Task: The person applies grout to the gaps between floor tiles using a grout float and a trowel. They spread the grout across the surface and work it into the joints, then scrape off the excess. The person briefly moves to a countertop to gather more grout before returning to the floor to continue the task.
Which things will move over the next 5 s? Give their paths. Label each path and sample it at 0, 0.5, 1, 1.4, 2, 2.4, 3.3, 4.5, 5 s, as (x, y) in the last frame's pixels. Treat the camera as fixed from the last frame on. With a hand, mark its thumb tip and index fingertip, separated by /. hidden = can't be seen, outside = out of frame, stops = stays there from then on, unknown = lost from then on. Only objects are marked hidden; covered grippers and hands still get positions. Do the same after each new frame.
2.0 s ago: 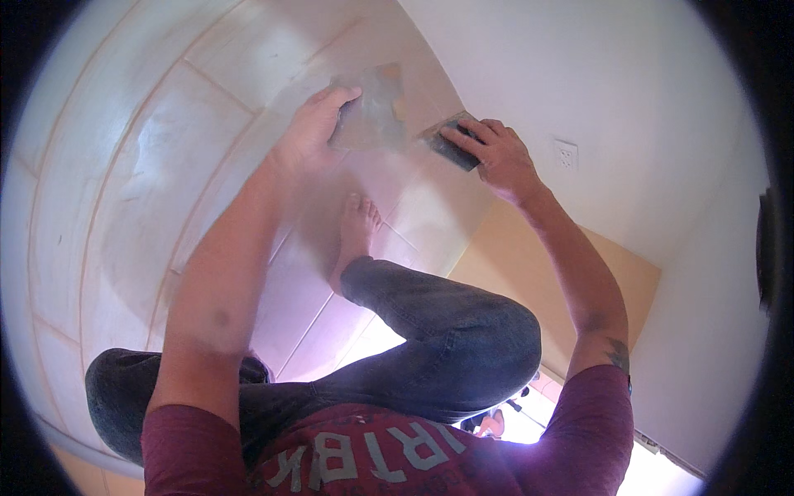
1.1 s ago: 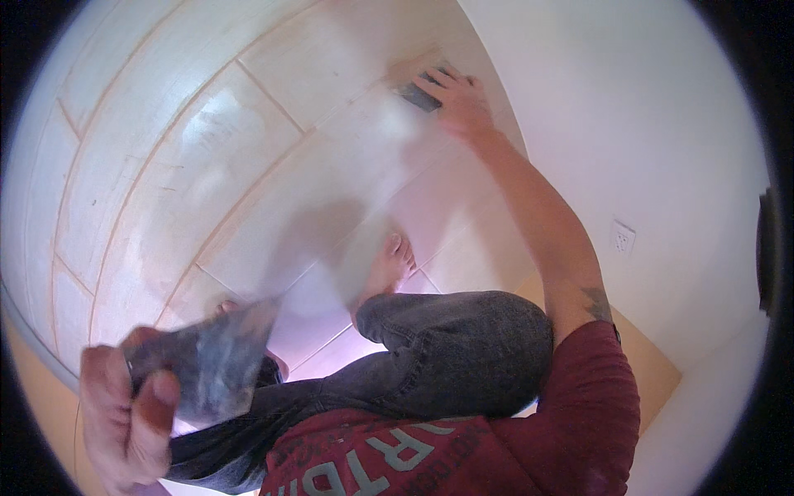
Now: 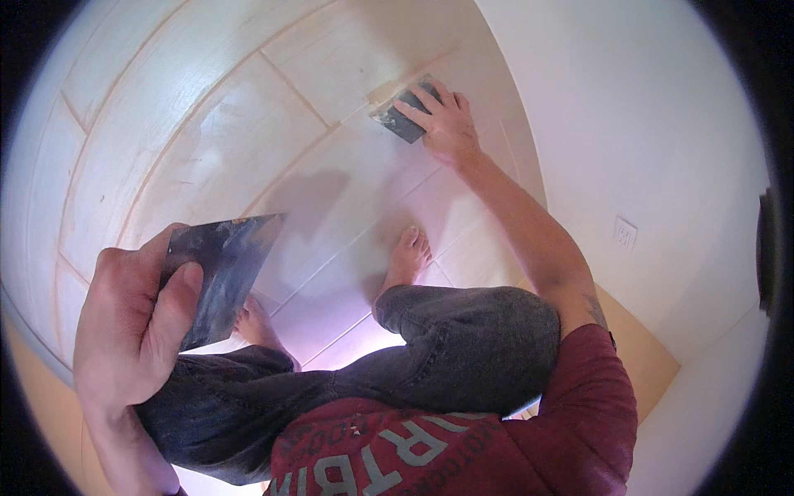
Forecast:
shiny square metal scraper: (221, 275) (237, 293) (239, 294) (234, 292) (240, 289) (234, 294) (227, 297) (296, 397) (335, 417)
dark worn grout spreader: (404, 110) (433, 80) (369, 134) (382, 142) (356, 130) (353, 131) (328, 150) (329, 149) (314, 140)
left hand: (190, 269)/(190, 268) (202, 289)/(202, 290) (215, 298)/(211, 302) (209, 300)/(214, 297) (210, 300)/(210, 297) (211, 308)/(209, 302) (206, 306)/(203, 304) (275, 443)/(279, 409) (325, 443)/(327, 423)
right hand: (427, 122)/(392, 100) (442, 102)/(426, 78) (392, 147)/(360, 126) (401, 145)/(370, 129) (376, 139)/(351, 122) (374, 140)/(347, 126) (350, 158)/(325, 144) (352, 165)/(318, 143) (325, 159)/(318, 141)

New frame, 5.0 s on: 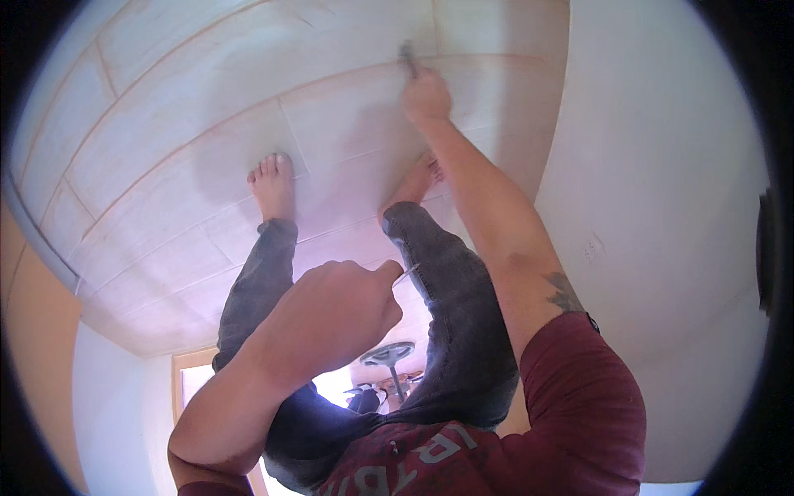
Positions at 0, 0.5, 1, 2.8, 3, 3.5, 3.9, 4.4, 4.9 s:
shiny square metal scraper: (404, 274) (337, 256) (248, 267) hidden outside outside outside outside hidden
dark worn grout spreader: (409, 60) (374, 138) (386, 269) (569, 339) (572, 329) hidden hidden hidden hidden
left hand: (386, 300)/(385, 283) (313, 245)/(325, 242) (221, 270)/(244, 253) unknown
right hand: (412, 78)/(410, 63) (359, 160)/(364, 157) (417, 268)/(372, 258) (582, 343)/(571, 327) (583, 331)/(576, 316) unknown

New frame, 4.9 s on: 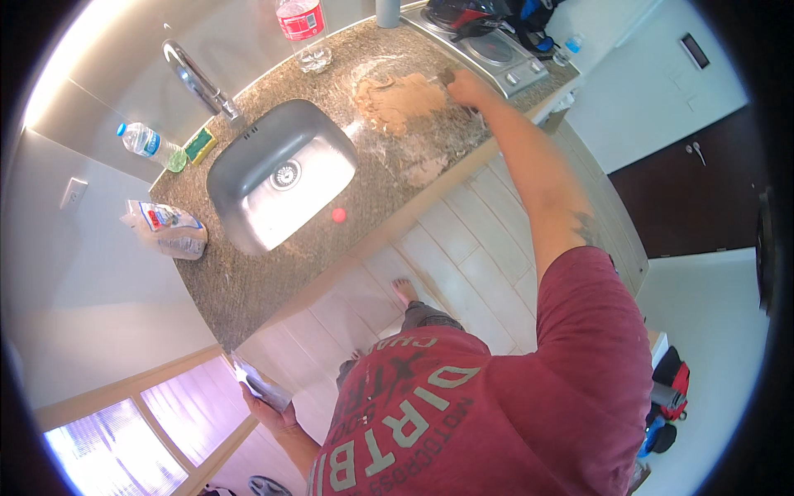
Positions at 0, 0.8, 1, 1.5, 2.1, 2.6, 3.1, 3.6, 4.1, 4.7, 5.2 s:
shiny square metal scraper: (261, 384) (289, 377) (296, 380) (299, 353) (353, 230) (393, 159) (313, 192) (296, 300) (306, 331) (287, 308) (278, 383)
dark worn grout spreader: (447, 79) (379, 83) (400, 103) (403, 98) (432, 102) (422, 149) (456, 170) (400, 77) (406, 107) (281, 279) (317, 365)
left hand: (239, 386)/(246, 369) (261, 381)/(268, 365) (270, 383)/(276, 365) (271, 352)/(280, 336) (326, 225)/(339, 216) (369, 154)/(384, 150) (281, 195)/(296, 180) (278, 311)/(284, 293) (282, 345)/(285, 325) (268, 317)/(274, 301) (255, 382)/(263, 378)
right hand: (452, 87)/(453, 82) (396, 84)/(388, 82) (417, 105)/(400, 104) (429, 95)/(413, 95) (447, 106)/(427, 97) (448, 161)/(412, 147) (460, 156)/(453, 157) (406, 84)/(397, 80) (430, 101)/(408, 97) (320, 278)/(286, 281) (345, 363)/(309, 364)

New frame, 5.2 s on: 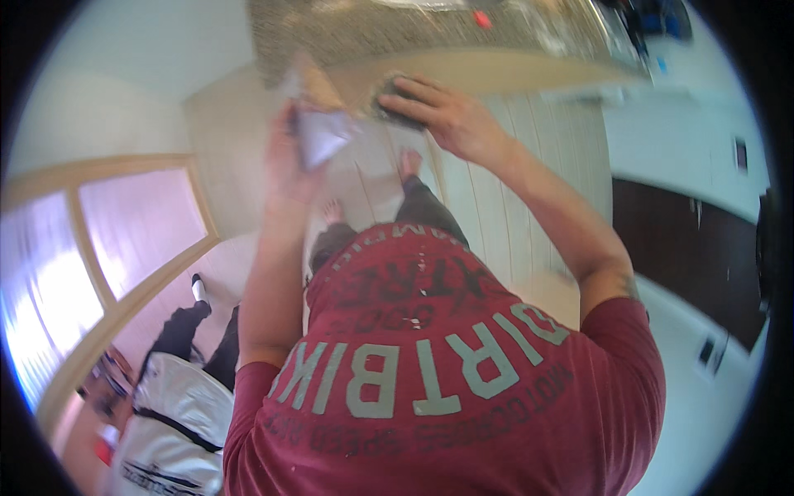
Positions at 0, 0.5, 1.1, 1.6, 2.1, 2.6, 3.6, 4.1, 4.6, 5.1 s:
shiny square metal scraper: (320, 114) (367, 187) (317, 358) (387, 341) (427, 318) (430, 318) (377, 315) stops
dark worn grout spreader: (397, 102) (423, 249) (413, 389) (411, 379) (435, 352) (425, 344) (421, 363) (424, 366) (435, 371) (436, 367)
left hand: (284, 105)/(302, 101) (337, 175)/(348, 162) (315, 352)/(326, 355) (391, 336)/(399, 337) (434, 313)/(432, 313) (438, 316)/(435, 314) (384, 311)/(380, 313) stops
right hand: (431, 113)/(394, 92) (427, 262)/(421, 243) (416, 391)/(414, 388) (412, 382)/(413, 376) (433, 353)/(441, 347) (425, 347)/(428, 341) (416, 369)/(427, 363) (418, 374)/(430, 367) (430, 375)/(433, 374) (430, 370)/(430, 370)

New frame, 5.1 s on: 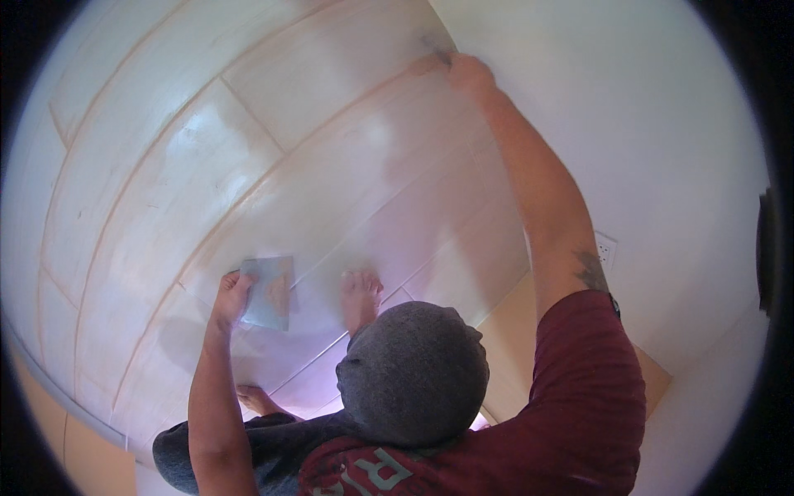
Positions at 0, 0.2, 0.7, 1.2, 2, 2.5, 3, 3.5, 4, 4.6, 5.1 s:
shiny square metal scraper: (266, 293) (267, 291) (268, 288) (267, 287) (269, 283) (271, 280) (274, 277) (280, 263) (239, 302) (127, 492) outside
dark worn grout spreader: (437, 48) (417, 71) (439, 70) (439, 65) (455, 32) (444, 26) (456, 31) (412, 113) (377, 121) hidden outside
left hand: (254, 278)/(263, 283) (256, 276)/(262, 283) (256, 272)/(262, 279) (255, 274)/(264, 276) (257, 270)/(266, 273) (259, 265)/(268, 270) (261, 264)/(266, 270) (271, 248)/(279, 251) (206, 296)/(223, 282) outside/(106, 483) outside
right hand: (445, 67)/(448, 62) (427, 91)/(432, 87) (468, 81)/(445, 51) (465, 77)/(446, 48) (461, 51)/(467, 52) (446, 44)/(455, 45) (455, 48)/(459, 46) (411, 129)/(409, 132) (386, 148)/(377, 114) unknown

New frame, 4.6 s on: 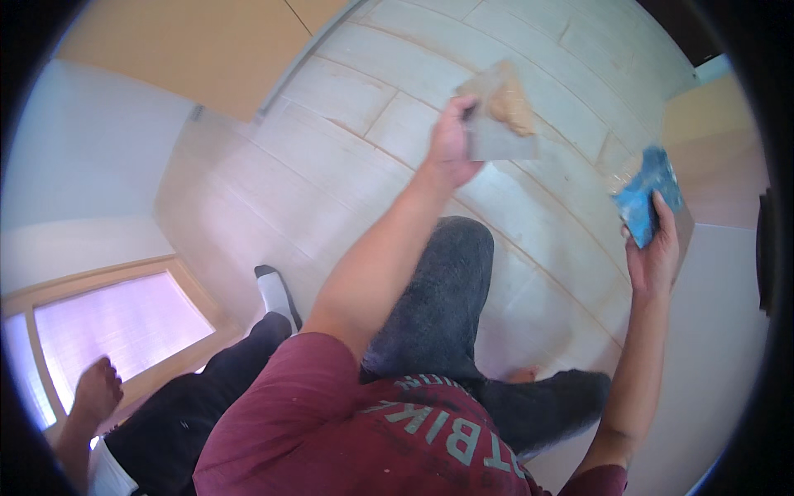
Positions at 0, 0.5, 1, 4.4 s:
shiny square metal scraper: (499, 115) (273, 79) (188, 80) hidden
dark worn grout spreader: (646, 195) (344, 65) (258, 28) (283, 81)
left hand: (473, 93)/(496, 88) (252, 96)/(262, 76) (166, 109)/(167, 94) unknown
right hand: (659, 195)/(650, 182) (353, 48)/(345, 54) (264, 19)/(253, 28) (290, 80)/(294, 83)

